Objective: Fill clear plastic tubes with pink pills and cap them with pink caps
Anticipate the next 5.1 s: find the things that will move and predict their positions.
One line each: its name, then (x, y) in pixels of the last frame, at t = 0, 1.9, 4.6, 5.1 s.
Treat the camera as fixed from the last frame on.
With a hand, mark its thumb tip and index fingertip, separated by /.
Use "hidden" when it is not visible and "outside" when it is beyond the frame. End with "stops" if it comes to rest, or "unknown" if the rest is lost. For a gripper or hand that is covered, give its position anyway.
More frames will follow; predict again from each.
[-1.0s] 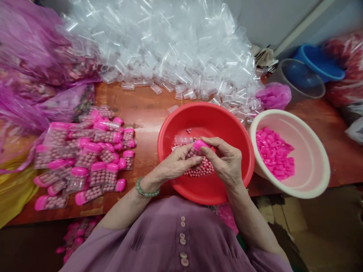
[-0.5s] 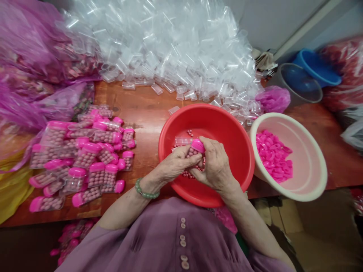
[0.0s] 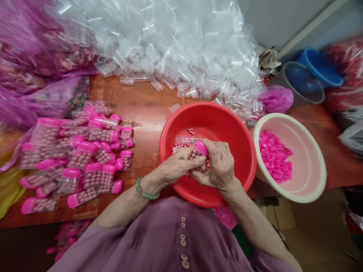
pink cap: (201, 147) (75, 116) hidden hidden
clear tube of pink pills: (184, 141) (182, 139) (201, 138) hidden
left hand: (209, 158)/(203, 166) (81, 121)/(64, 113) unknown
right hand: (193, 163)/(201, 140) (190, 142)/(187, 138) (208, 141)/(204, 138) (210, 134)/(208, 137)

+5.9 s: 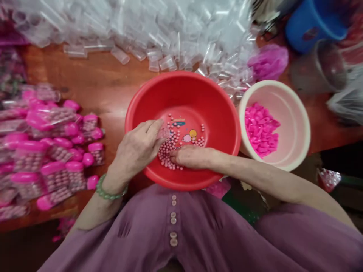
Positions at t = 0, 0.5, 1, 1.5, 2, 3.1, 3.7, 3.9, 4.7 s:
clear tube of pink pills: hidden (172, 153) (185, 138) (179, 131) (177, 136) (170, 134) (171, 139) (172, 131) (158, 135)
left hand: (164, 136)/(165, 121) (165, 134)/(169, 124) (188, 146)/(192, 120) (181, 139)/(185, 133) (180, 140)/(185, 133) (174, 136)/(175, 130) (178, 137)/(176, 131) (181, 135)/(177, 126) (173, 144)/(172, 132)
right hand: (178, 160)/(175, 163) (173, 164)/(163, 156) (186, 149)/(178, 142) (186, 145)/(187, 129) (178, 144)/(178, 135) (182, 160)/(177, 129) (257, 126)/(253, 126) (243, 119)/(242, 118) (256, 115)/(254, 110)

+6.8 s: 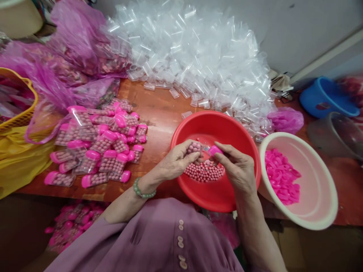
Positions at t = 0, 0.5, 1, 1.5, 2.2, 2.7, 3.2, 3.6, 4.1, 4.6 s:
clear tube of pink pills: (194, 149) (199, 155) (197, 151) (197, 151) (196, 152) (199, 152) (198, 151) stops
pink cap: (215, 151) (211, 148) (217, 151) (213, 141) (203, 145) (207, 145) (209, 147) (214, 142) (212, 142) (209, 141)
left hand: (206, 154)/(205, 152) (209, 161)/(206, 163) (208, 157)/(204, 158) (200, 161)/(208, 150) (206, 161)/(205, 157) (212, 157)/(207, 157) (210, 156)/(205, 156) (210, 153)/(205, 153) (208, 154)/(206, 157) (211, 155)/(208, 152)
right hand: (213, 154)/(214, 143) (210, 153)/(212, 142) (215, 154)/(213, 145) (212, 145)/(213, 135) (204, 148)/(202, 139) (208, 147)/(207, 138) (211, 151)/(208, 141) (214, 146)/(213, 136) (214, 154)/(205, 151) (209, 143)/(209, 135)

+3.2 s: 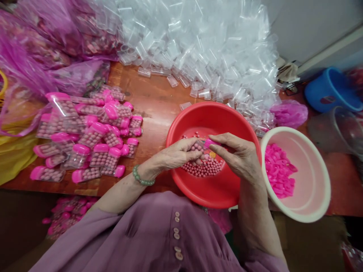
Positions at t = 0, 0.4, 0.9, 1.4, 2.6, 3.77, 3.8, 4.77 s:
pink cap: (209, 143) (215, 138) (212, 137) (210, 137) (203, 137) (203, 141) (204, 141) hidden
right hand: (211, 148)/(208, 137) (215, 141)/(214, 131) (214, 151)/(204, 147) (210, 139)/(210, 130) (198, 147)/(203, 131) (190, 155)/(201, 132) (191, 155)/(201, 131) (204, 141)/(205, 135)

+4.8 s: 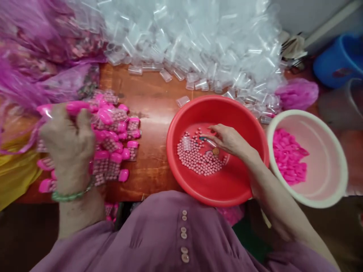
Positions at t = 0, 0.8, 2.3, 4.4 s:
clear tube of pink pills: (210, 141) (200, 137) (194, 162) (206, 147)
right hand: (206, 136)/(206, 129) (195, 136)/(194, 136) (192, 153)/(190, 155) (291, 149)/(302, 141)

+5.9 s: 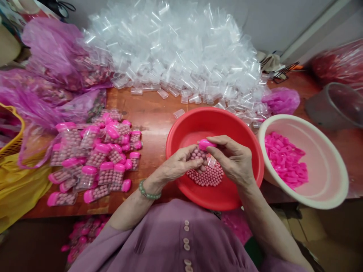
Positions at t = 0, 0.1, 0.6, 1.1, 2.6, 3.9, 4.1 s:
clear tube of pink pills: (199, 156) (198, 156) (196, 155) (196, 153) (199, 150) stops
pink cap: (205, 144) (204, 144) (217, 145) (216, 144) (204, 142) (199, 140) (200, 142)
left hand: (207, 161)/(208, 156) (207, 162)/(209, 156) (207, 159)/(206, 154) (203, 155)/(207, 148) (209, 154)/(210, 152) (205, 144)/(204, 150) (206, 146)/(206, 152)
right hand: (208, 149)/(208, 141) (205, 149)/(204, 141) (217, 151)/(214, 143) (218, 149)/(213, 143) (205, 143)/(206, 139) (194, 155)/(196, 130) (192, 159)/(196, 133)

